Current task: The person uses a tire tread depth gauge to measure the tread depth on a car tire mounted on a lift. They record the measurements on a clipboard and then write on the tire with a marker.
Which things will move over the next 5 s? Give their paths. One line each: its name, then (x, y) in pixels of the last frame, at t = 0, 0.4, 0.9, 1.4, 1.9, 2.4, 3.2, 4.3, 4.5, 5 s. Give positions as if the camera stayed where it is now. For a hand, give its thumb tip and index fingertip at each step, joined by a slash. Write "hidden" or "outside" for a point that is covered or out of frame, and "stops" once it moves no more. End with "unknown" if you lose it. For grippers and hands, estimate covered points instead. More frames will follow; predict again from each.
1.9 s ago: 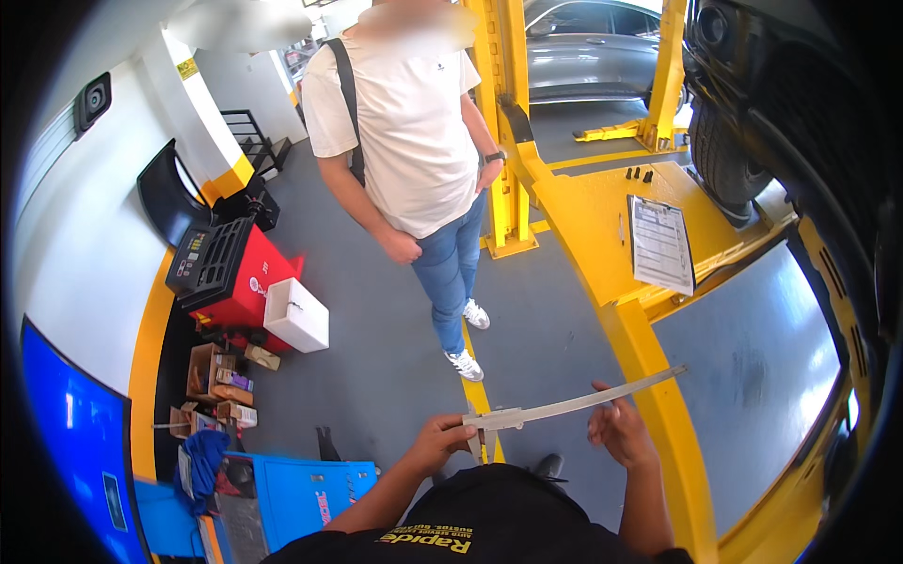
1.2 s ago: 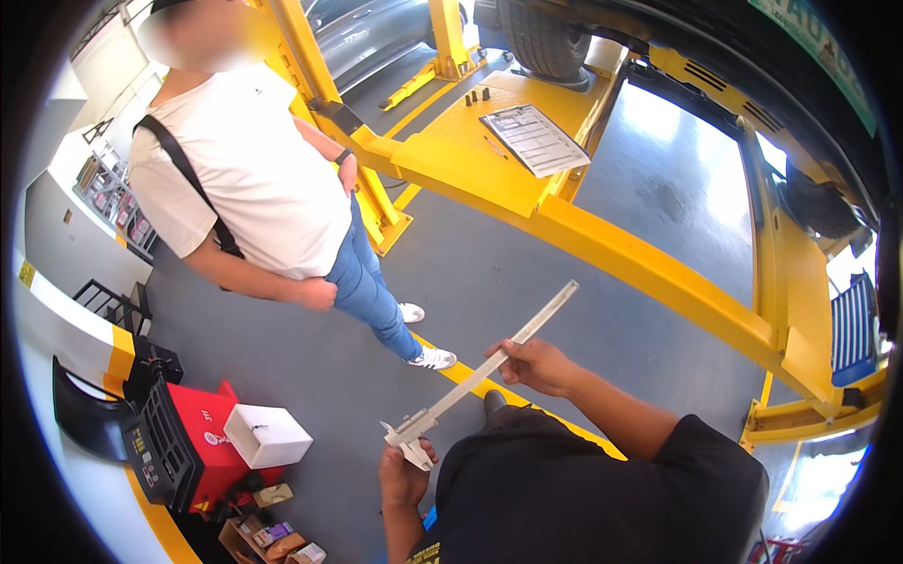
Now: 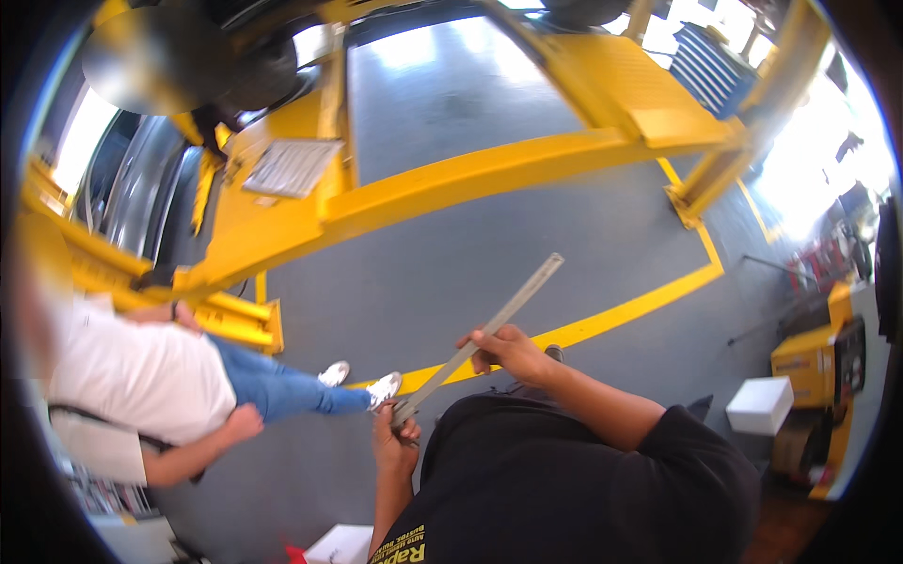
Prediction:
silver vernier caliper: (473, 345) (618, 237) (653, 164) (680, 156) (680, 180) (611, 284) (404, 517) (303, 318) (302, 232) (254, 148)
left hand: (385, 407)/(393, 404) (539, 274)/(543, 274) (591, 176)/(591, 180) (662, 186)/(660, 191) (680, 238)/(678, 242) (605, 379)/(602, 382) (398, 535)/(399, 539) (269, 394)/(272, 393) (288, 319)/(297, 314) (254, 184)/(261, 181)
right hand: (477, 333)/(465, 348) (636, 215)/(619, 231) (665, 146)/(653, 155) (689, 141)/(684, 151) (683, 160)/(682, 175) (610, 265)/(607, 287) (377, 409)/(387, 409) (303, 310)/(296, 303) (294, 204)/(296, 215) (248, 114)/(247, 123)

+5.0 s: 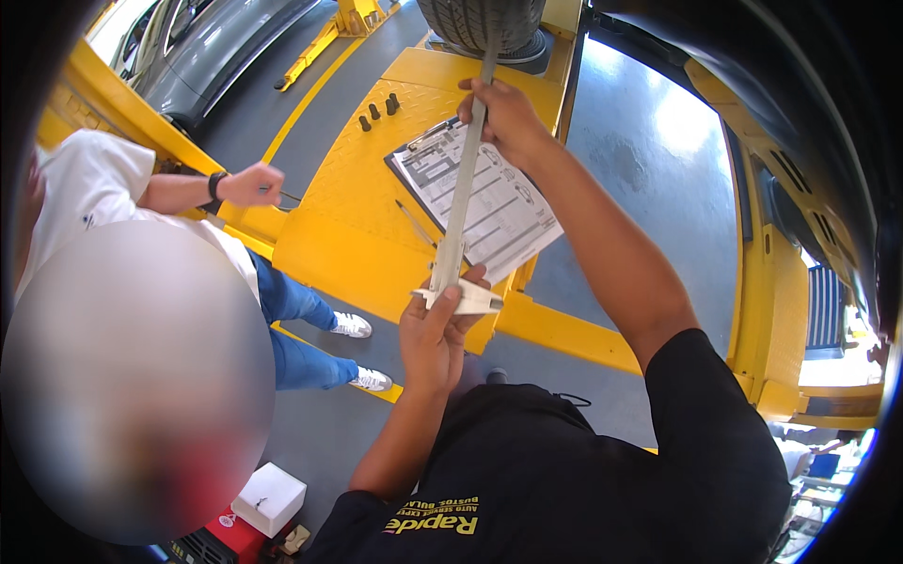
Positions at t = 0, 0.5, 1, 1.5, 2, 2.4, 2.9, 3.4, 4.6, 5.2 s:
silver vernier caliper: (466, 176) (459, 116) (455, 115) (446, 109) (449, 110) (447, 118) (442, 226) (461, 253) (370, 104) (369, 104)
left hand: (449, 289)/(454, 263) (450, 181)/(455, 172) (445, 181)/(451, 174) (428, 181)/(432, 174) (431, 185)/(437, 173) (429, 200)/(439, 171) (381, 338)/(403, 282) (388, 367)/(410, 305) (330, 167)/(345, 155) (331, 169)/(343, 158)
right hand: (478, 80)/(461, 88) (471, 33)/(455, 42) (470, 35)/(456, 45) (466, 36)/(453, 46) (467, 35)/(454, 45) (468, 34)/(456, 43) (521, 105)/(494, 110) (549, 126)/(522, 129) (403, 34)/(395, 40) (401, 34)/(394, 41)

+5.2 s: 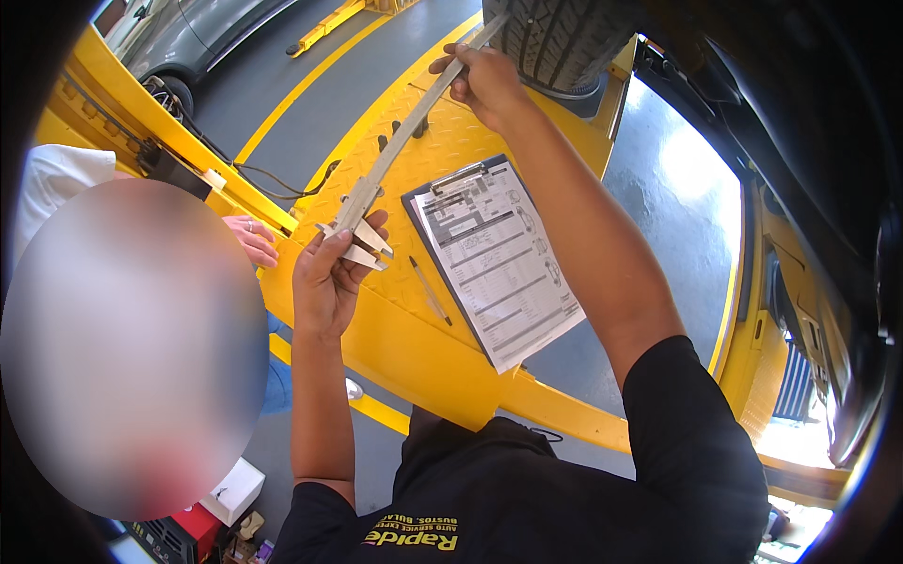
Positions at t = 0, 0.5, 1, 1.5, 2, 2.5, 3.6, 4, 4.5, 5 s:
silver vernier caliper: (401, 140) (397, 146) (431, 294) (448, 321) (460, 318) (593, 380) (780, 422) (782, 418) stops
left hand: (342, 232)/(357, 206) (341, 229)/(362, 209) (370, 400)/(383, 354) (381, 423)/(398, 376) (384, 431)/(400, 382) (515, 477)/(521, 434) (762, 459)/(762, 449) (769, 451)/(769, 443) stops
right hand: (459, 48)/(445, 52) (454, 52)/(442, 55) (527, 160)/(499, 157) (550, 189)/(523, 184) (552, 196)/(525, 191) (640, 327)/(621, 309) (797, 393)/(794, 383) (799, 385)/(797, 376) stops

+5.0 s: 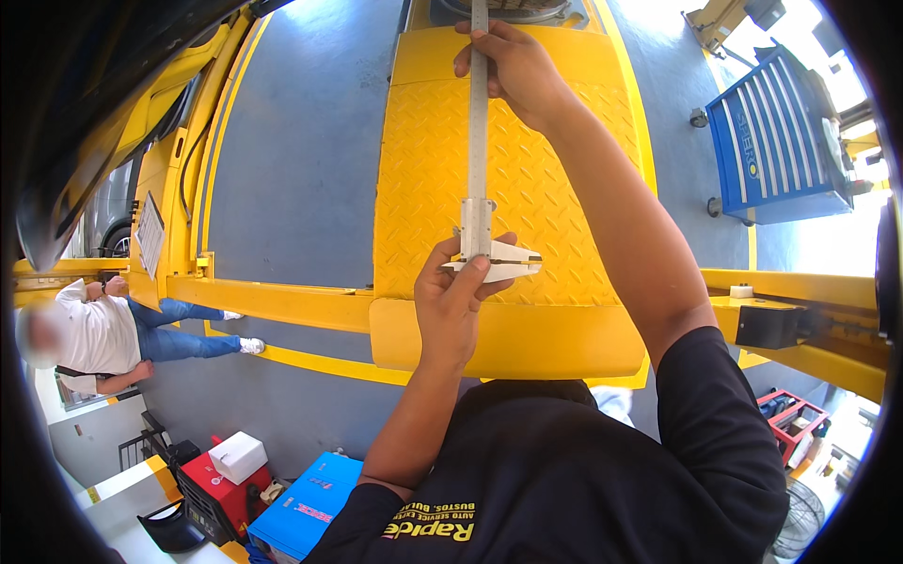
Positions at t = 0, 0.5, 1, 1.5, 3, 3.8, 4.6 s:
silver vernier caliper: (478, 137) (476, 136) (474, 137) (474, 137) (458, 135) (564, 148) (593, 145)
left hand: (479, 258)/(480, 233) (475, 262)/(475, 234) (474, 262)/(475, 235) (476, 256)/(476, 231) (454, 245)/(457, 215) (567, 271)/(565, 229) (612, 261)/(608, 228)
right hand: (478, 35)/(459, 33) (482, 33)/(459, 35) (480, 32)/(458, 33) (480, 32)/(459, 32) (470, 32)/(453, 29) (561, 46)/(539, 37) (583, 44)/(555, 42)

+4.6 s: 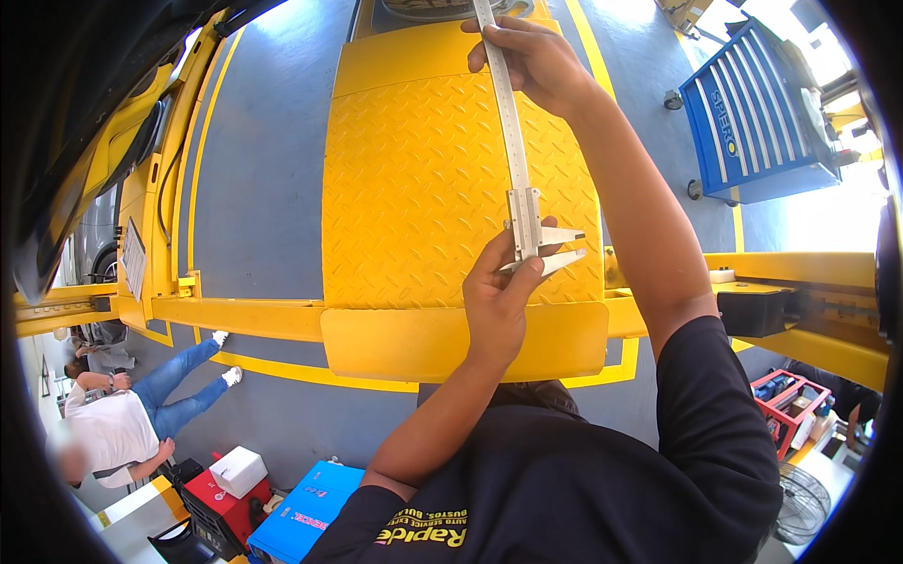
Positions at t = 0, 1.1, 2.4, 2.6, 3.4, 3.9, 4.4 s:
silver vernier caliper: (511, 134) (471, 281) (326, 397) (269, 425) (178, 394) (147, 380) (138, 362)
left hand: (539, 257)/(537, 222) (429, 391)/(442, 339) (299, 481)/(325, 434) (279, 494)/(291, 456) (201, 439)/(205, 435) (163, 425)/(167, 421) (148, 398)/(150, 395)
right hand: (497, 29)/(470, 32) (517, 122)/(497, 98) (344, 308)/(338, 305) (253, 365)/(250, 358) (160, 377)/(162, 376) (136, 370)/(137, 369) (129, 347)/(131, 345)

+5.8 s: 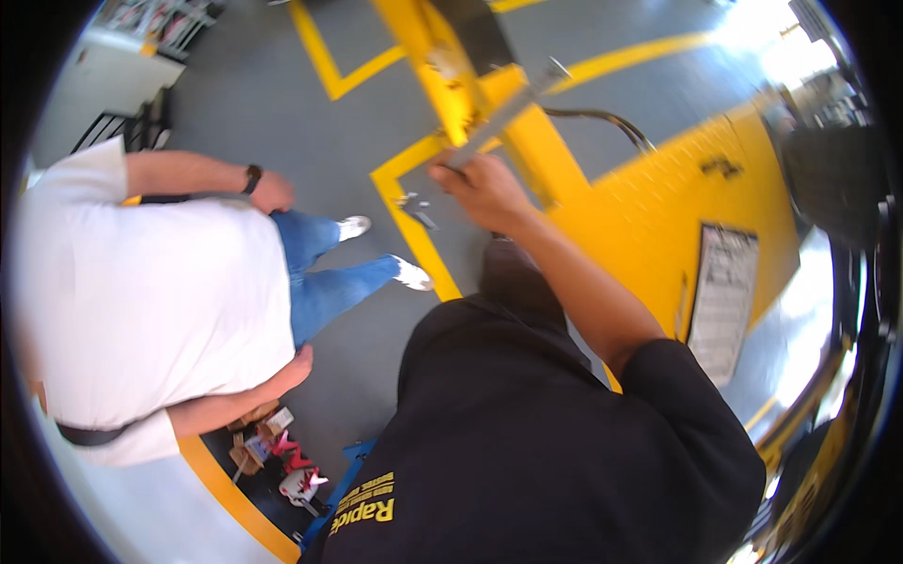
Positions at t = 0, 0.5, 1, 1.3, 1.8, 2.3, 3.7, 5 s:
silver vernier caliper: (477, 141) (390, 76) (319, 38) outside outside outside outside hidden
left hand: (409, 327)/(411, 326) (371, 265)/(370, 254) (335, 62)/(348, 57) outside outside outside unknown
right hand: (436, 173)/(438, 175) (366, 87)/(366, 87) (309, 43)/(308, 43) outside/(302, 1) outside outside outside unknown

